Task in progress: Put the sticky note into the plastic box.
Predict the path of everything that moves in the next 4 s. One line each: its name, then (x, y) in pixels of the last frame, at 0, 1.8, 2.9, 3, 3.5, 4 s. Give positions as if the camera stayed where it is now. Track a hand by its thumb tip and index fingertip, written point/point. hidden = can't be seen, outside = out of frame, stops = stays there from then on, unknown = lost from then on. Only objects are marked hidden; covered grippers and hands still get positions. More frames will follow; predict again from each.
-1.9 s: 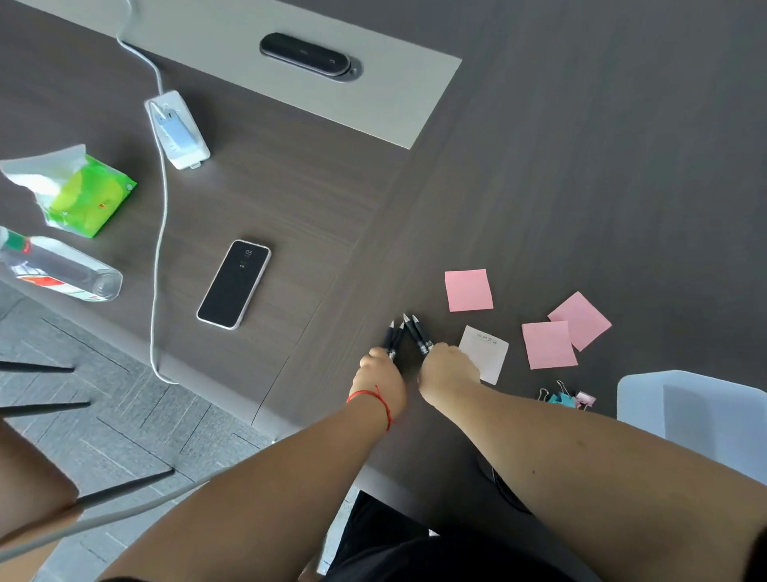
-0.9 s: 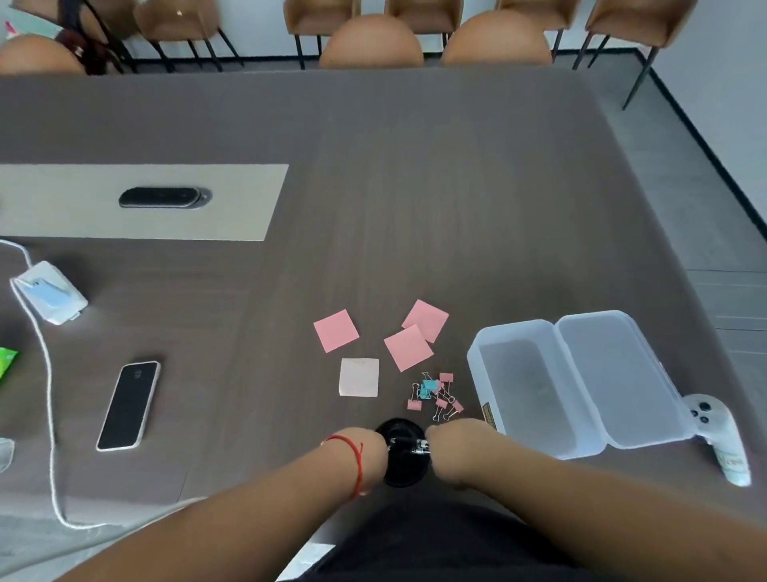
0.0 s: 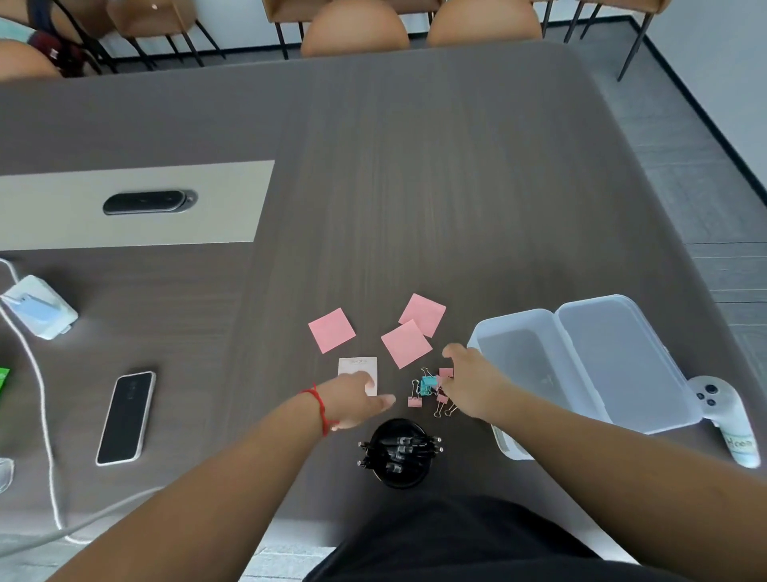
pale sticky note: (357, 373) (339, 321) (449, 273) (475, 278) hidden hidden
pink sticky note: (332, 330) (355, 331) (428, 305) (451, 309) hidden hidden
pink sticky note: (406, 343) (424, 319) (455, 306) (477, 310) (517, 360) (503, 359)
left hand: (391, 398)/(365, 385) (338, 328)/(333, 326) (427, 272)/(450, 285) (461, 281)/(478, 296) (517, 352)/(522, 346) (506, 321)/(519, 341)
right hand: (445, 374)/(448, 361) (432, 332)/(445, 328) (452, 303)/(466, 288) (475, 307)/(498, 288) (539, 352)/(528, 346) (520, 350)/(513, 347)

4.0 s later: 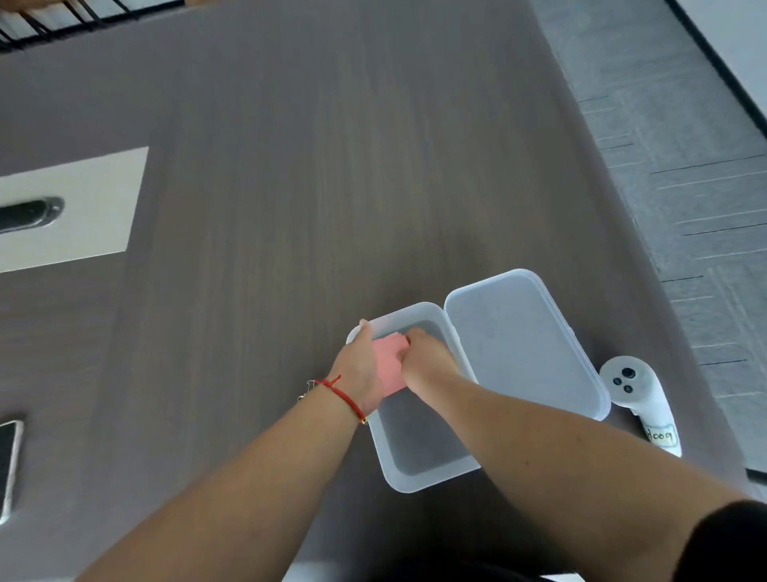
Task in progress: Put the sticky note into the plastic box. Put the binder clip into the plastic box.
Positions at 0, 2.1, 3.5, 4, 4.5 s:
teal binder clips: hidden (266, 389) (411, 425) stops
pink binder clips: (328, 424) (328, 424) (328, 424) (354, 411) (387, 393)
left hand: (373, 327)/(401, 343) (260, 404)/(261, 389) (310, 366)/(311, 357) (320, 429)/(332, 418) (302, 407)/(313, 399)
right hand: (411, 350)/(408, 344) (331, 410)/(326, 411) (335, 426)/(330, 403) (334, 443)/(333, 417) (386, 399)/(384, 390)

